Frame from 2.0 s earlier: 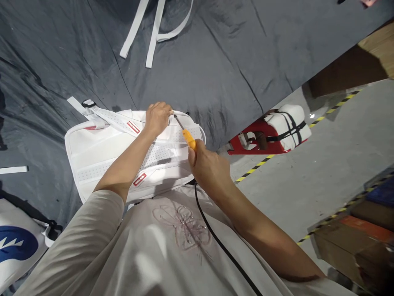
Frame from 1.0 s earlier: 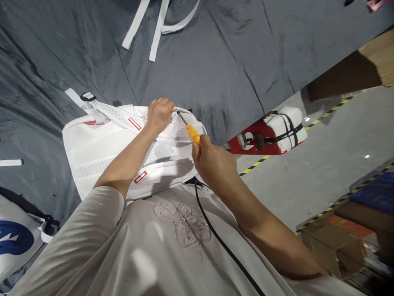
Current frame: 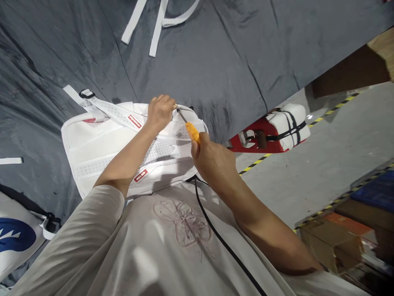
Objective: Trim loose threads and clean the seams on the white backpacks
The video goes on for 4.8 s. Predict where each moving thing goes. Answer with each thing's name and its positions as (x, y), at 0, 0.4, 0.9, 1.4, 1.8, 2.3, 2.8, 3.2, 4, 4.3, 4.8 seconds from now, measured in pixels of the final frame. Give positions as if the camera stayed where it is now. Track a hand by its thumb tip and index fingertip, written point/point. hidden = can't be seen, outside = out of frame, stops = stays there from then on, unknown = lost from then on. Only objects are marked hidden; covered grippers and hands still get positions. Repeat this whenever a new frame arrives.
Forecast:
orange-handled heat tool: (191, 130) (191, 130) (191, 130) (193, 132) (188, 134) (187, 131) (184, 136) (185, 135) (209, 138) (205, 136) (207, 124)
right hand: (194, 143)/(199, 143) (194, 143)/(199, 143) (193, 143)/(199, 144) (196, 147)/(200, 143) (190, 148)/(195, 143) (188, 145)/(194, 143) (185, 149)/(192, 148) (185, 149)/(192, 148) (214, 146)/(206, 139) (213, 145)/(210, 133) (213, 131)/(215, 128)

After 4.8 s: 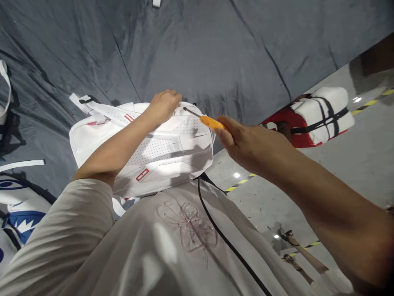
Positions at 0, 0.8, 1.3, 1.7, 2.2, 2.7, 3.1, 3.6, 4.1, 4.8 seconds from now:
white shark-print backpack: (142, 149) (141, 149) (141, 148) (142, 148) (142, 148) (139, 148) (141, 150) (141, 160) (149, 176) (149, 175)
orange-handled heat tool: (208, 122) (199, 112) (204, 132) (202, 135) (201, 137) (198, 133) (197, 135) (202, 134) (173, 163) (165, 162)
left hand: (175, 104)/(178, 105) (175, 104)/(179, 105) (175, 104)/(182, 103) (178, 104)/(178, 111) (178, 96)/(180, 100) (174, 105)/(175, 104) (172, 104)/(173, 104) (153, 108)/(155, 109) (132, 130)/(133, 128) (133, 130)/(134, 129)
right hand: (215, 129)/(219, 126) (206, 119)/(216, 120) (209, 144)/(213, 136) (207, 147)/(208, 140) (204, 149)/(205, 142) (201, 146)/(205, 137) (200, 147)/(203, 138) (212, 144)/(207, 129) (183, 163)/(176, 144) (173, 165)/(169, 146)

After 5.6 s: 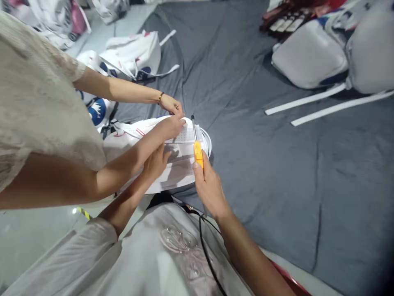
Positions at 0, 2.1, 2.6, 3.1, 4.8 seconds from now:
white shark-print backpack: (159, 155) (158, 165) (167, 168) (223, 185) (231, 198)
orange-handled heat tool: (198, 151) (179, 187) (122, 174) stops
left hand: (169, 152)/(166, 140) (184, 188)/(186, 196) unknown
right hand: (195, 163)/(199, 149) (176, 191)/(171, 190) (182, 189)/(177, 176) (295, 174)/(284, 158) unknown

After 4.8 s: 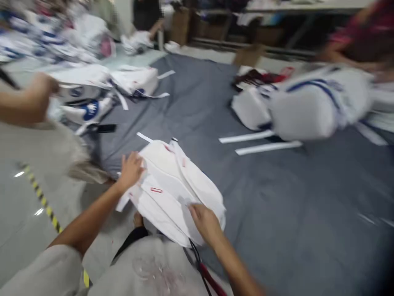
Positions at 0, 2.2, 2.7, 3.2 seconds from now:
left hand: (148, 169)/(149, 161) (175, 247)/(182, 224) (167, 231)/(173, 220) (143, 209)/(132, 200)

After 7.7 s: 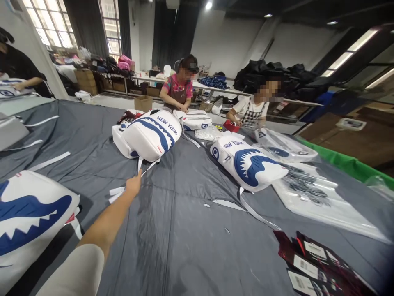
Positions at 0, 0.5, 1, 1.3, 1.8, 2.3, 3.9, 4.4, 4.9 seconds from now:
white shark-print backpack: (151, 136) (156, 144) (148, 247) (139, 249) (136, 234) (139, 241) outside outside outside
left hand: (144, 182)/(140, 178) (172, 209)/(177, 207) unknown

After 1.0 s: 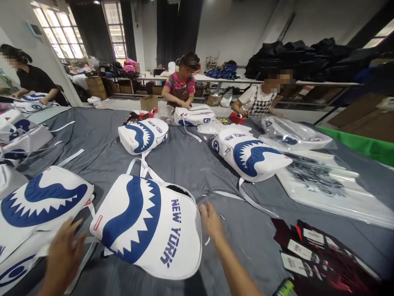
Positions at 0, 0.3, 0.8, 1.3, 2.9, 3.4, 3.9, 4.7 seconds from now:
white shark-print backpack: (150, 226) (142, 227) (138, 213) (141, 220) outside outside outside outside
green lighter: (285, 288) (285, 288) (285, 288) (269, 284) outside outside outside outside
right hand: (202, 208)/(204, 204) (186, 227)/(188, 227) (225, 247)/(231, 244) (278, 288)/(272, 285) (217, 283)/(212, 274) outside outside outside

